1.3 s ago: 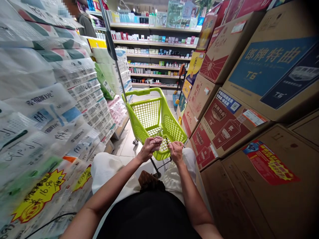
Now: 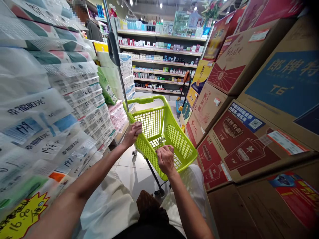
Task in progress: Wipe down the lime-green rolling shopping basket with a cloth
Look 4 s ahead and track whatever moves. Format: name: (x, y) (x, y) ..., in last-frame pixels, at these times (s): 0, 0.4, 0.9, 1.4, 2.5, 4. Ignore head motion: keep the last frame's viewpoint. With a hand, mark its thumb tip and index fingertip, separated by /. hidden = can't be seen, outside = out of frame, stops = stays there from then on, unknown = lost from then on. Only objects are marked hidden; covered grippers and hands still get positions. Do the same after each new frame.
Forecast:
pale pink cloth: (136, 127) (133, 123) (131, 123) (135, 127) (158, 149) (155, 151)
left hand: (138, 133)/(142, 128) (134, 125)/(137, 119) (134, 127)/(130, 120) (140, 133)/(138, 128) (158, 156)/(163, 151) (157, 156)/(155, 152)
right hand: (159, 150)/(155, 155) (158, 148)/(155, 153) (163, 147)/(160, 153) (172, 148)/(168, 153) (189, 152)/(183, 157) (180, 146)/(174, 151)

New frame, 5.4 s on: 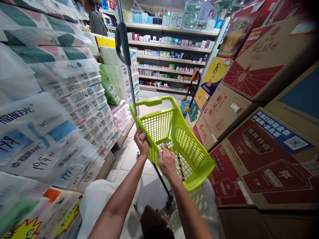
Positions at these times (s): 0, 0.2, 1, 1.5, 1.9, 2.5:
lime-green rolling shopping basket: (170, 143) (170, 143) (171, 141) (169, 142) (165, 147) (165, 158)
pale pink cloth: (142, 137) (140, 139) (140, 152) (144, 147) (134, 123) (135, 123)
left hand: (146, 142)/(142, 136) (143, 140)/(140, 136) (143, 147)/(141, 144) (145, 149)/(143, 144) (138, 133)/(139, 123) (142, 125)/(139, 122)
right hand: (160, 152)/(160, 146) (155, 154)/(156, 145) (165, 155)/(166, 148) (168, 154)/(168, 155) (162, 155)/(160, 153) (179, 135)/(181, 132)

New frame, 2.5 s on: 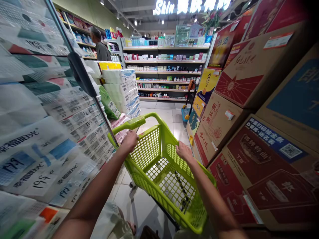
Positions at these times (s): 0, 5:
lime-green rolling shopping basket: (162, 170) (165, 164)
pale pink cloth: (133, 135) (129, 142)
left hand: (139, 137)/(136, 134) (133, 147)/(138, 143)
right hand: (176, 145)/(178, 142) (179, 144)/(177, 133)

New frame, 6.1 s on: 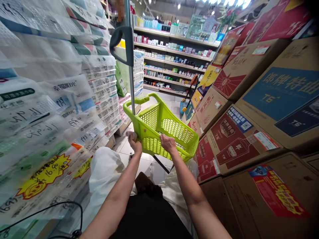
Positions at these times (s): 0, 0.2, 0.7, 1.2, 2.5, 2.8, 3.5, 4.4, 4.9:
lime-green rolling shopping basket: (161, 130) (164, 129) (167, 133) stops
pale pink cloth: (132, 137) (137, 125) (138, 132) (129, 134) (146, 118) (148, 122) (150, 137) (138, 136) (131, 135)
left hand: (137, 139)/(132, 133) (140, 130)/(137, 123) (142, 136)/(137, 127) (135, 136)/(127, 127) (149, 121)/(142, 110) (153, 118)/(152, 114) (153, 145)/(154, 136) unknown
right hand: (161, 136)/(162, 139) (165, 137)/(166, 137) (168, 134)/(167, 139) (174, 136)/(174, 142) stops

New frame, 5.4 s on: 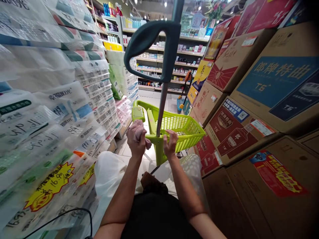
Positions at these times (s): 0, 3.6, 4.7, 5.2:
lime-green rolling shopping basket: (169, 131) (161, 127) (162, 125) (158, 127)
pale pink cloth: (138, 133) (145, 127) (148, 120) (154, 123)
left hand: (146, 131)/(143, 130) (151, 131)/(148, 125) (157, 121)/(161, 122) (156, 131)/(158, 124)
right hand: (167, 136)/(164, 134) (177, 137)/(171, 140) (169, 137)/(166, 136) (174, 136)/(171, 138)

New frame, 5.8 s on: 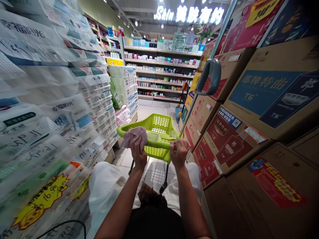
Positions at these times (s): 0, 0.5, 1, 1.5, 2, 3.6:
lime-green rolling shopping basket: (152, 135) (151, 135) (153, 136) (154, 136) (154, 136) (161, 136)
pale pink cloth: (136, 137) (133, 134) (130, 135) (121, 132) hidden hidden
left hand: (139, 144)/(139, 136) (134, 142)/(140, 132) (133, 139)/(135, 135) (121, 131)/(120, 128) unknown
right hand: (172, 142)/(170, 145) (160, 144)/(161, 139) (165, 144)/(165, 140) (169, 144)/(169, 140) (170, 144)/(169, 140) (158, 148)/(157, 144)

